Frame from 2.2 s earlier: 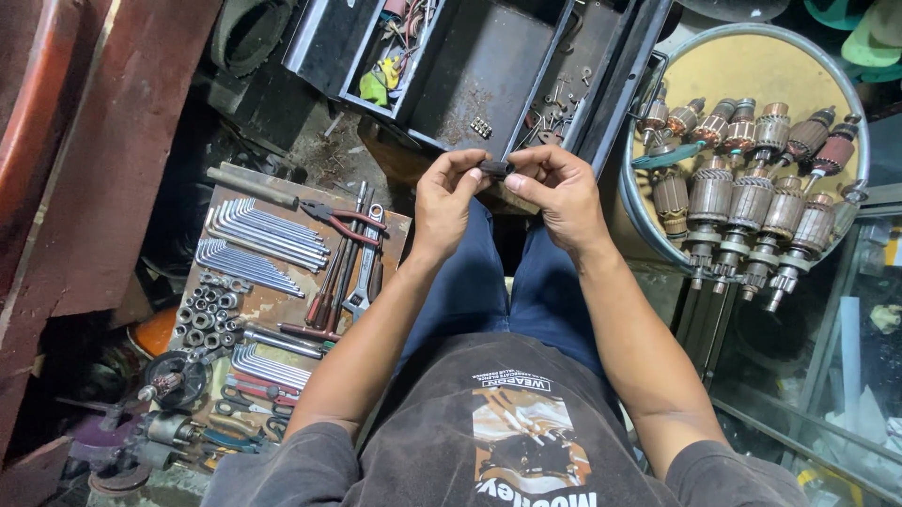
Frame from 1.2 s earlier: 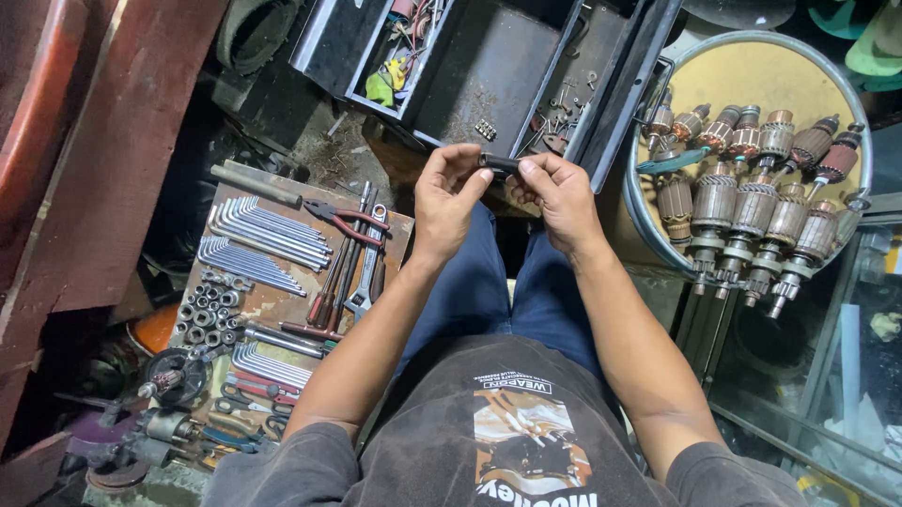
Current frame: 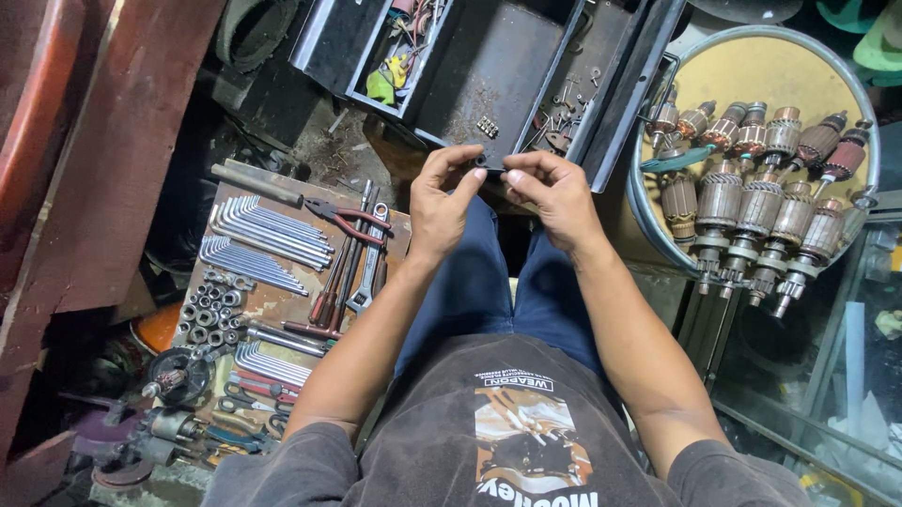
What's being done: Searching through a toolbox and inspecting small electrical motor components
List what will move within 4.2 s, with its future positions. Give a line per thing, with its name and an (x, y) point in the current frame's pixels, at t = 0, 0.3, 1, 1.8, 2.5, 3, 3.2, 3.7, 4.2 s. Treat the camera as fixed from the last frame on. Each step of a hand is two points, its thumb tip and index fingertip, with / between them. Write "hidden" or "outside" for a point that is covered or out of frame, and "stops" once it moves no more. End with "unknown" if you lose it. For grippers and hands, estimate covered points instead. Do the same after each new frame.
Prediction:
small black plastic housing: (490, 166) (489, 155) (532, 121) (546, 107) (530, 134) (507, 155) (501, 161) (497, 166) (481, 175)
small metal terminal block: (488, 127) (488, 127) (504, 118) (517, 110) (513, 148) (488, 170) (483, 175) (478, 175) (466, 169)
left hand: (487, 173)/(480, 151) (494, 170)/(486, 146) (497, 128)/(499, 118) (521, 115)/(507, 108) (517, 168)/(505, 124) (488, 189)/(478, 149) (482, 188)/(475, 149) (478, 192)/(467, 156) (475, 186)/(463, 153)
right hand: (511, 176)/(510, 161) (493, 184)/(499, 151) (529, 135)/(535, 118) (544, 124)/(547, 105) (530, 154)/(533, 135) (502, 177)/(506, 157) (500, 183)/(504, 163) (492, 189)/(496, 168) (485, 202)/(489, 179)

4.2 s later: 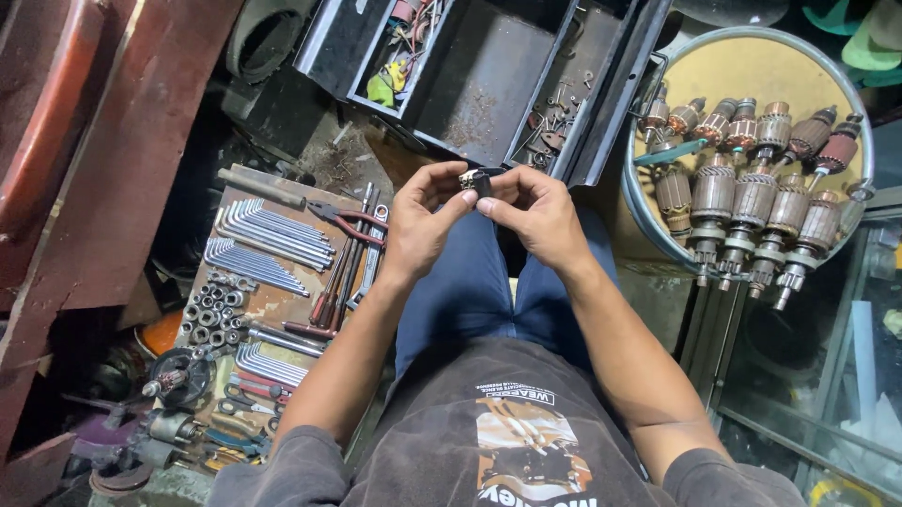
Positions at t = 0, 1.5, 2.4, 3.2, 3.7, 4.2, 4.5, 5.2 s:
small black plastic housing: (481, 184) (537, 187) (634, 230) (367, 258) (284, 325) (256, 351) (247, 351) (225, 331)
small metal terminal block: (467, 179) hidden (625, 240) (364, 282) (280, 350) (252, 370) (244, 369) (222, 346)
left hand: (475, 194)/(463, 164) (515, 187)/(509, 177) (615, 228)/(607, 206) (349, 273)/(343, 256) (300, 354)/(274, 328) (281, 377)/(254, 352) (273, 371)/(247, 349) (249, 350)/(226, 329)
right hand: (485, 209)/(487, 189) (528, 199)/(532, 176) (620, 248)/(633, 216) (375, 291)/(348, 258) (301, 357)/(268, 327) (273, 367)/(236, 351) (260, 366)/(228, 352) (237, 342)/(207, 333)

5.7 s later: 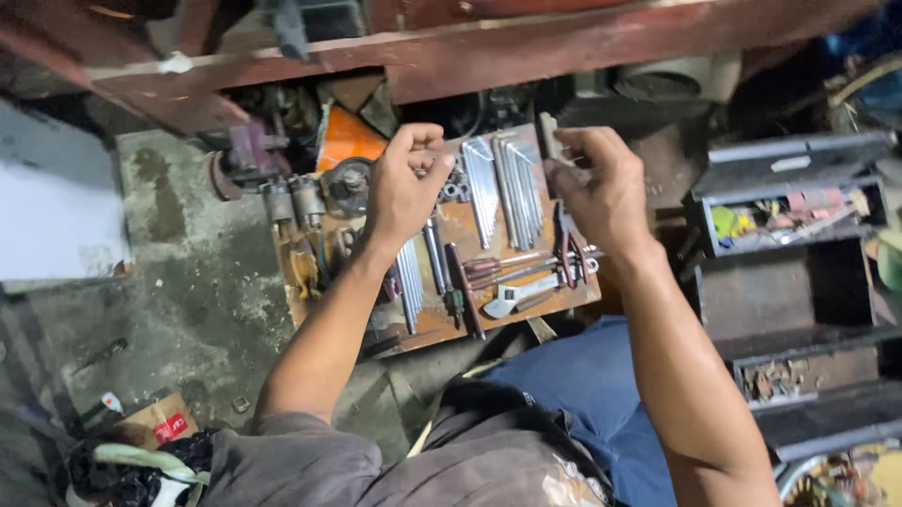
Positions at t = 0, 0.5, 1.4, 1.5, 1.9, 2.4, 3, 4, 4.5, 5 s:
left hand: (449, 163)/(439, 138) (629, 297)/(636, 277) (805, 405)/(805, 397) (810, 402)/(803, 395) (782, 388)/(776, 379) (783, 346)/(788, 341) (807, 279)/(808, 271) (750, 411)/(758, 402) (754, 401)/(777, 390) (814, 336)/(843, 337)
right hand: (551, 171)/(554, 135) (683, 313)/(695, 296) (770, 387)/(777, 384) (786, 385)/(775, 381) (807, 399)/(806, 394) (812, 377)/(814, 373) (828, 303)/(827, 294) (754, 391)/(753, 386) (766, 393)/(767, 390) (816, 329)/(811, 333)

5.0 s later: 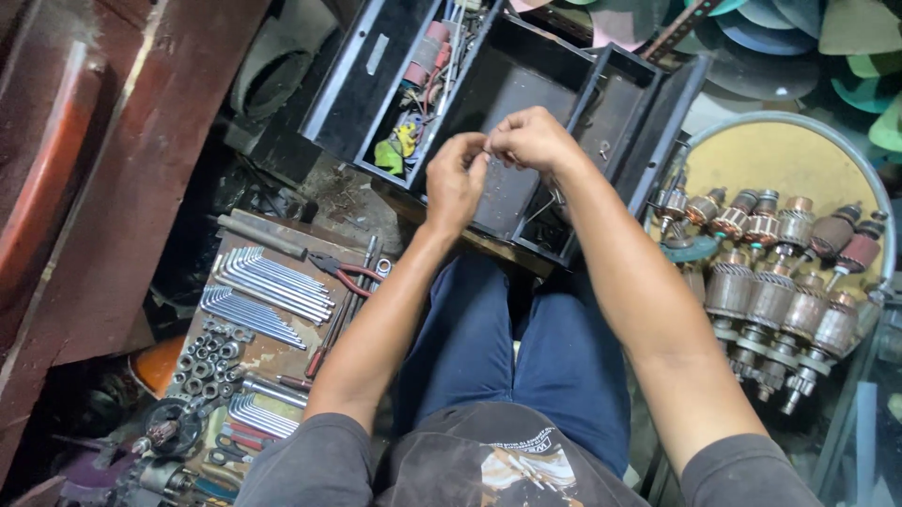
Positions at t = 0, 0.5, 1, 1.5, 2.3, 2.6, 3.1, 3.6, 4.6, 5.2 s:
small round metal fitting: hidden hidden hidden hidden (523, 200) (459, 166) hidden hidden hidden hidden
left hand: (486, 160)/(490, 144) (461, 173)/(457, 150) (544, 244)/(542, 229) (537, 248)/(535, 234) (519, 213)/(519, 199) (459, 177)/(458, 165) (466, 203)/(464, 188) (549, 248)/(546, 235) (447, 168)/(444, 159) (480, 177)/(481, 166)
right hand: (491, 148)/(495, 151) (516, 137)/(518, 133) (555, 225)/(556, 224) (550, 230)/(551, 224) (533, 197)/(533, 188) (468, 159)/(468, 152) (543, 174)/(542, 165) (555, 225)/(557, 221) (457, 159)/(456, 145) (539, 143)/(536, 136)

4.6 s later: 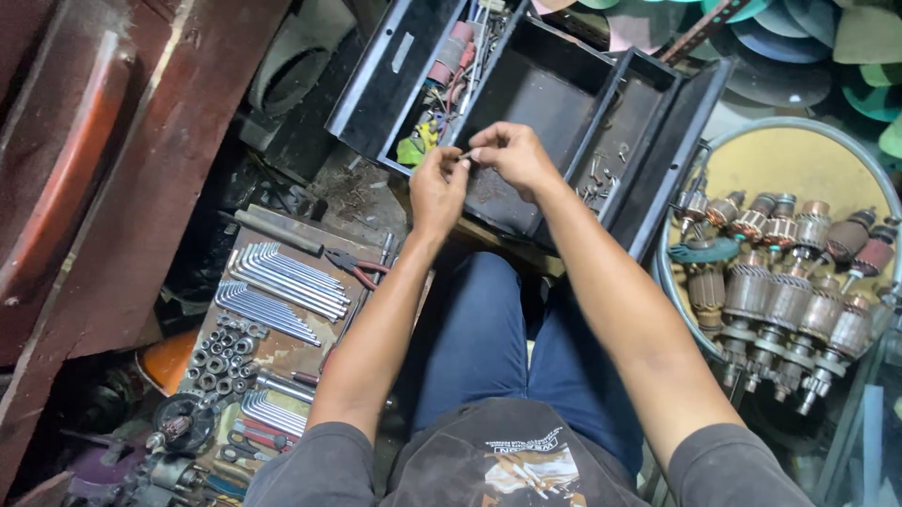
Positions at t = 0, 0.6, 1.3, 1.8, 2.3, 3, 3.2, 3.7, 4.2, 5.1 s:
long thin screw: hidden hidden hidden hidden hidden hidden (510, 185) (451, 132) hidden hidden
left hand: (465, 164)/(461, 155) (497, 173)/(498, 162) (576, 225)/(574, 220) (574, 221)/(570, 220) (578, 222)/(578, 209) (541, 200)/(547, 189) (506, 196)/(503, 187) (421, 149)/(401, 125) (547, 235)/(546, 220) (573, 221)/(580, 195)
right hand: (474, 156)/(473, 142) (553, 142)/(550, 135) (598, 186)/(591, 196) (591, 200)/(576, 208) (589, 207)/(584, 204) (556, 201)/(540, 182) (523, 178)/(517, 168) (451, 117)/(446, 99) (575, 213)/(572, 208) (582, 219)/(591, 216)

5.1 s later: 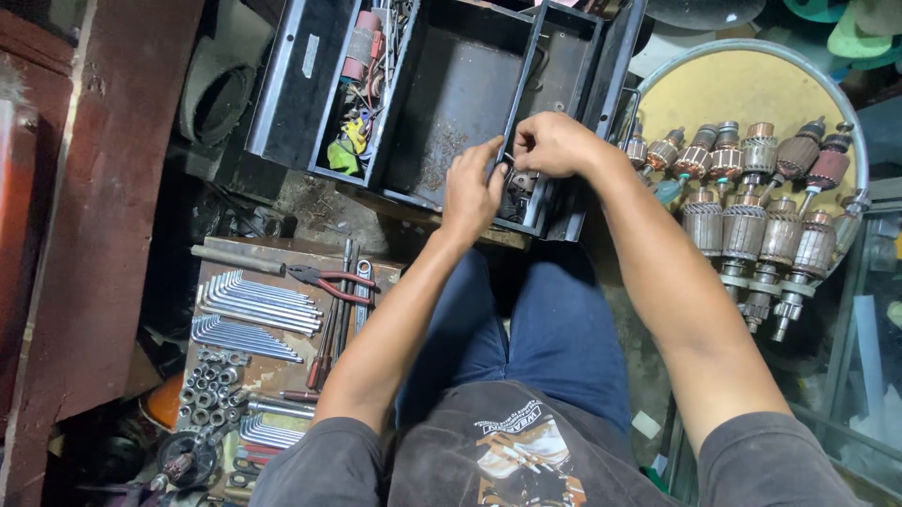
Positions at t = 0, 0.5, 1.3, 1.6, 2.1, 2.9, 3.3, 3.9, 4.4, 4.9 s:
short dark screw: (509, 156) (430, 147) hidden hidden hidden hidden hidden hidden hidden hidden
left hand: (503, 170)/(504, 142) (428, 160)/(434, 150) (402, 167)/(401, 155) (503, 195)/(500, 187) (509, 196)/(503, 189) (514, 183)/(509, 177) (470, 168)/(466, 167) (369, 142)/(356, 124) (506, 203)/(501, 194) (505, 202)/(499, 178)
right hand: (515, 166)/(525, 161) (439, 160)/(436, 159) (488, 132)/(487, 123) (522, 160)/(524, 160) (515, 169)/(518, 169) (529, 164)/(533, 169) (487, 146)/(485, 138) (428, 111)/(423, 100) (525, 190)/(531, 178) (511, 183)/(511, 185)

